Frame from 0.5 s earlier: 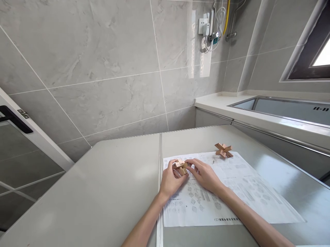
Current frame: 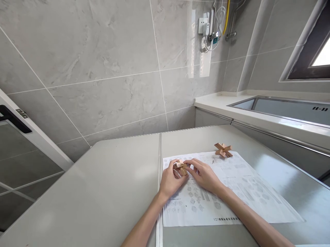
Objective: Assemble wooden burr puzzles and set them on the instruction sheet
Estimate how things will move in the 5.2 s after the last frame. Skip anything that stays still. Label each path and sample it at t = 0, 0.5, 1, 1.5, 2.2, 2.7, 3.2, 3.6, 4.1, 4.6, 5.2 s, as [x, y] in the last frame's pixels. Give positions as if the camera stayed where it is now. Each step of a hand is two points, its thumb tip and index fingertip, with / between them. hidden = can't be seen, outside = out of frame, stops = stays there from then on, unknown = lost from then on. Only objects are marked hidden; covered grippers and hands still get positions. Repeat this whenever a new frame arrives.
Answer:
small light wooden burr puzzle: [181, 167] [181, 167] [181, 168] [181, 168] [181, 168] [181, 168] [181, 167] [182, 167] [183, 165] [186, 168] [190, 155]
left hand: [188, 176]/[181, 163] [187, 176]/[182, 163] [188, 176]/[182, 163] [188, 176]/[182, 163] [188, 176]/[182, 163] [188, 176]/[182, 164] [188, 176]/[182, 163] [188, 174]/[183, 162] [191, 174]/[183, 160] [193, 179]/[186, 161] [185, 168]/[180, 159]
right hand: [188, 168]/[184, 165] [188, 167]/[184, 166] [187, 168]/[184, 166] [187, 168]/[184, 166] [187, 168]/[183, 166] [188, 168]/[184, 166] [188, 168]/[184, 165] [188, 169]/[184, 167] [189, 162]/[187, 164] [190, 162]/[195, 176] [195, 156]/[194, 163]

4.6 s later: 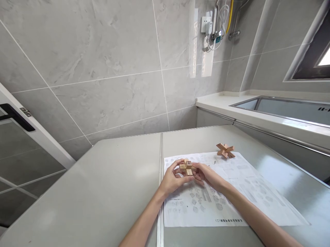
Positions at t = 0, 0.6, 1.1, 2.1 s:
small light wooden burr puzzle: [187, 167] [192, 155] [209, 151] [214, 153]
left hand: [195, 179]/[187, 161] [187, 168]/[182, 159] [185, 168]/[182, 163] [187, 171]/[188, 173]
right hand: [192, 162]/[196, 176] [197, 156]/[196, 163] [208, 152]/[211, 155] [200, 155]/[205, 160]

